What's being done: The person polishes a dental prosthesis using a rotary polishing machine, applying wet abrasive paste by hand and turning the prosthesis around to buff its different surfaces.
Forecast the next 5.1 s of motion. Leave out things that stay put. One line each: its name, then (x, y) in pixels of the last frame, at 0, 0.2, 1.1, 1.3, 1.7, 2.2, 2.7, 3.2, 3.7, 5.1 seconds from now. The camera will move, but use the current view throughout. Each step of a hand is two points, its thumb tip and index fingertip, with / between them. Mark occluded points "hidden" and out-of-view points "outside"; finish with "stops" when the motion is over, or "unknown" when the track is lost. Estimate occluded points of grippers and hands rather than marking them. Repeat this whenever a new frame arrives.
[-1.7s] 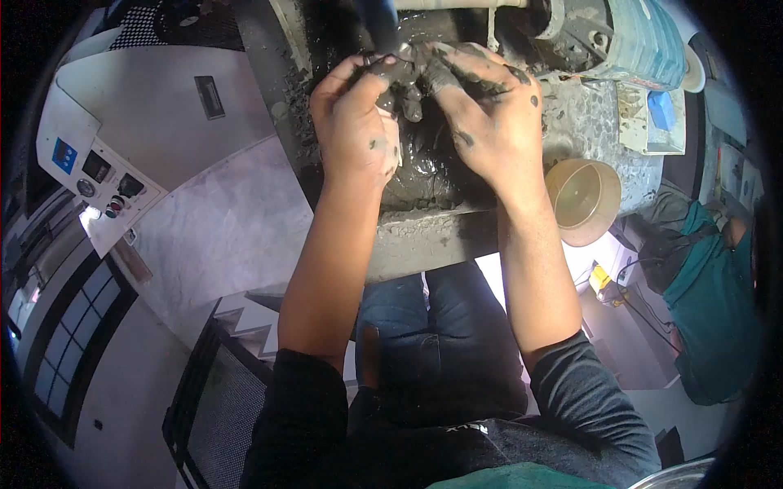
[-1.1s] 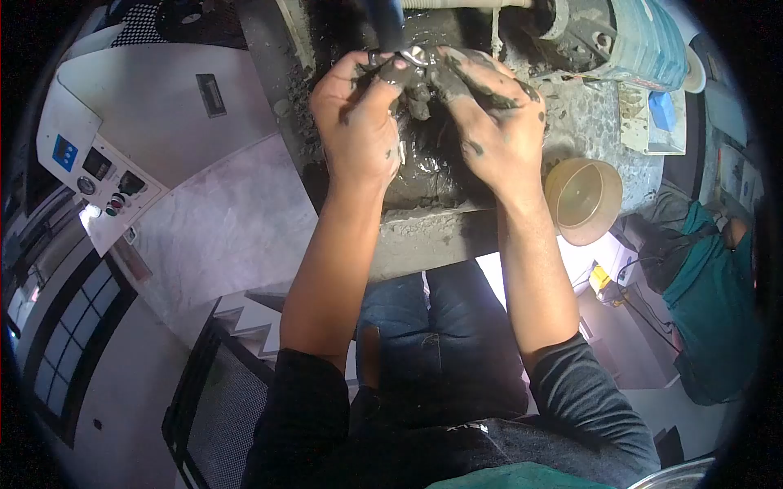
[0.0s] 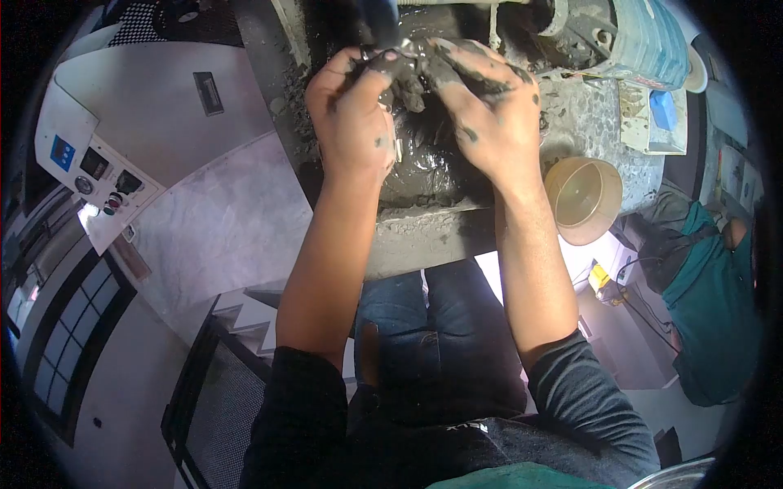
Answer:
pink partial denture: (407, 49) (407, 46) (416, 134) (412, 138) (407, 142) (407, 152) (406, 148) (404, 119) (420, 104) (381, 57)
left hand: (382, 59)/(379, 53) (382, 58)/(382, 52) (388, 153)/(371, 124) (374, 164)/(369, 131) (382, 159)/(362, 140) (381, 173)/(359, 147) (377, 164)/(357, 137) (387, 130)/(371, 104) (409, 134)/(389, 94) (366, 63)/(361, 56)
right hand: (443, 79)/(441, 56) (439, 75)/(437, 51) (399, 170)/(372, 132) (402, 208)/(390, 186) (428, 237)/(426, 205) (429, 218)/(437, 174) (449, 215)/(442, 180) (489, 180)/(495, 132) (466, 168)/(481, 122) (430, 74)/(427, 48)

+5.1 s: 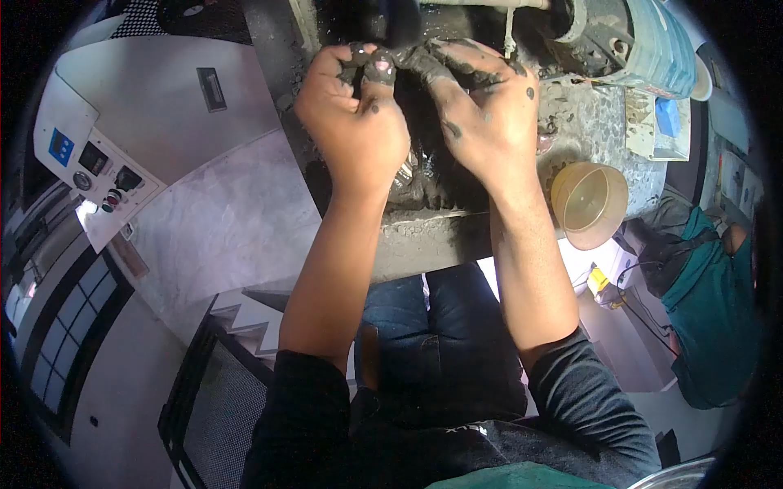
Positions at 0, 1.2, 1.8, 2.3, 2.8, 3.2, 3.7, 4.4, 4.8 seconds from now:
left hand: (381, 61)/(376, 53) (380, 70)/(372, 61) (381, 67)/(374, 61) (376, 70)/(368, 61) (380, 71)/(371, 58) (377, 81)/(372, 78) (365, 82)/(370, 65) stops
right hand: (446, 75)/(443, 49) (442, 87)/(439, 63) (442, 87)/(436, 67) (438, 86)/(432, 66) (438, 82)/(434, 66) (443, 97)/(440, 74) (438, 81)/(428, 62) (427, 75)/(424, 61) (433, 77)/(425, 62)

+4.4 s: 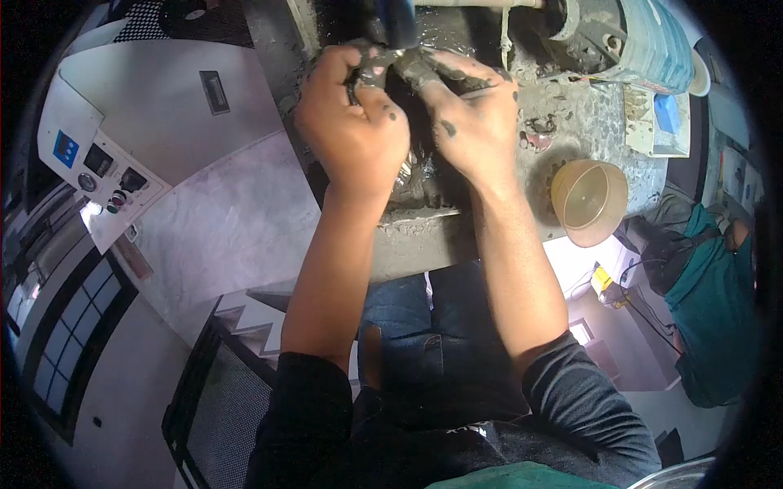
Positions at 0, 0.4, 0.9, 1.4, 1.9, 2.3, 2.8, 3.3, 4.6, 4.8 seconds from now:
pink partial denture: (393, 55) (401, 55) (411, 60) (394, 55) (404, 54) (405, 60) (394, 54) (394, 55) (467, 134) (475, 138)
left hand: (362, 89)/(369, 62) (361, 88)/(368, 65) (371, 99)/(375, 71) (355, 91)/(360, 65) (366, 80)/(366, 64) (364, 94)/(370, 67) (364, 80)/(369, 58) (366, 83)/(367, 68) (416, 167)/(388, 152) (421, 184)/(392, 170)
right hand: (424, 76)/(422, 62) (430, 78)/(422, 63) (442, 98)/(434, 58) (430, 78)/(422, 59) (429, 73)/(418, 60) (431, 84)/(420, 65) (425, 77)/(417, 60) (422, 80)/(417, 61) (415, 211)/(415, 156) (414, 209)/(416, 155)

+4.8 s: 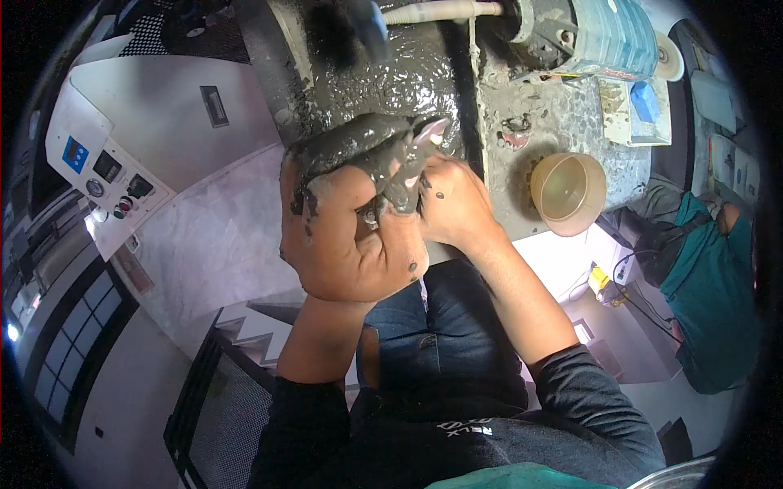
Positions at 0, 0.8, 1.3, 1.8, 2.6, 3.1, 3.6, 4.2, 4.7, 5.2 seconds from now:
pink partial denture: (431, 131) hidden hidden hidden hidden hidden hidden hidden (339, 190) (354, 166)
right hand: (398, 207)/(398, 159) (409, 237)/(412, 198) (417, 261)/(420, 224) (410, 257)/(413, 220) (399, 248)/(403, 213) (405, 246)/(411, 212) (412, 192)/(418, 159) (392, 178)/(400, 147) (401, 188)/(416, 138) (436, 197)/(434, 180)

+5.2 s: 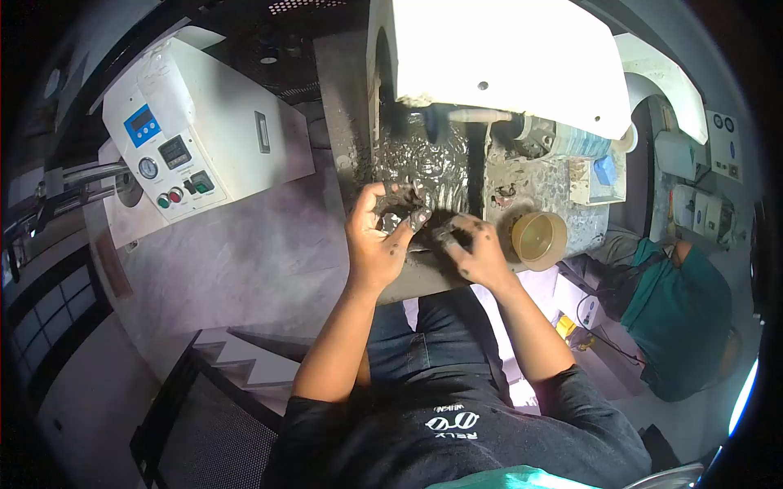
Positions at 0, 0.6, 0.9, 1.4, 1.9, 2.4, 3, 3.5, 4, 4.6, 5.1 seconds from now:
pink partial denture: (420, 208) (429, 170) (428, 152) (428, 150) (424, 173) (433, 150) (434, 149) (428, 146) (428, 146) (433, 150) (434, 150)
left hand: (423, 214)/(409, 191) (419, 182)/(420, 167) (419, 162)/(419, 148) (423, 155)/(423, 144) (419, 174)/(416, 162) (420, 155)/(418, 143) (423, 152)/(422, 142) (422, 152)/(415, 145) (425, 149)/(419, 144) (426, 149)/(424, 145) (429, 148)/(427, 145)
right hand: (451, 238)/(450, 226) (464, 184)/(460, 157) (453, 164)/(447, 147) (454, 160)/(443, 145) (463, 195)/(464, 163) (453, 158)/(447, 145) (456, 159)/(447, 147) (451, 159)/(445, 148) (452, 161)/(446, 150) (456, 162)/(446, 151) (457, 164)/(449, 156)

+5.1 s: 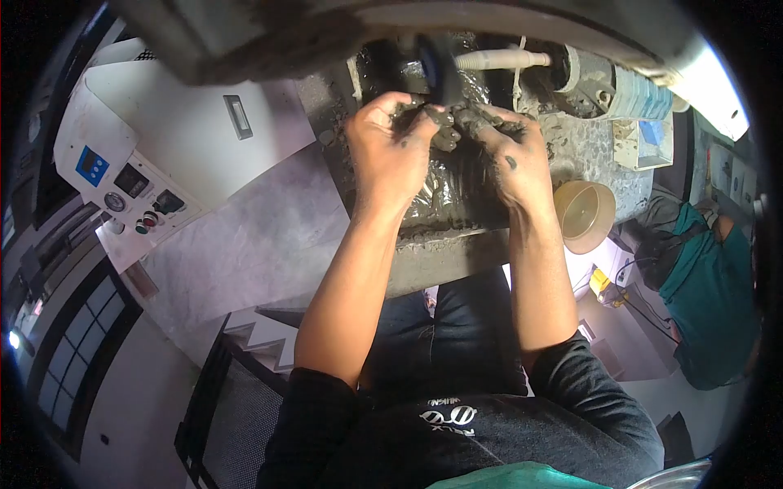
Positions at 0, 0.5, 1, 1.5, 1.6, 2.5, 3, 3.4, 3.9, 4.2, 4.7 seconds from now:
pink partial denture: (444, 111) (446, 111) (453, 107) (452, 107) (466, 107) (431, 109) stops
left hand: (436, 111)/(433, 107) (438, 114)/(428, 110) (442, 113)/(435, 114) (436, 111)/(428, 112) (451, 107)/(441, 105) (425, 118)/(416, 114) stops
right hand: (478, 128)/(466, 116) (481, 128)/(477, 113) (487, 127)/(474, 112) (483, 121)/(473, 109) (495, 125)/(485, 112) (462, 124)/(451, 108) (462, 123)/(451, 105) (466, 125)/(453, 105) stops

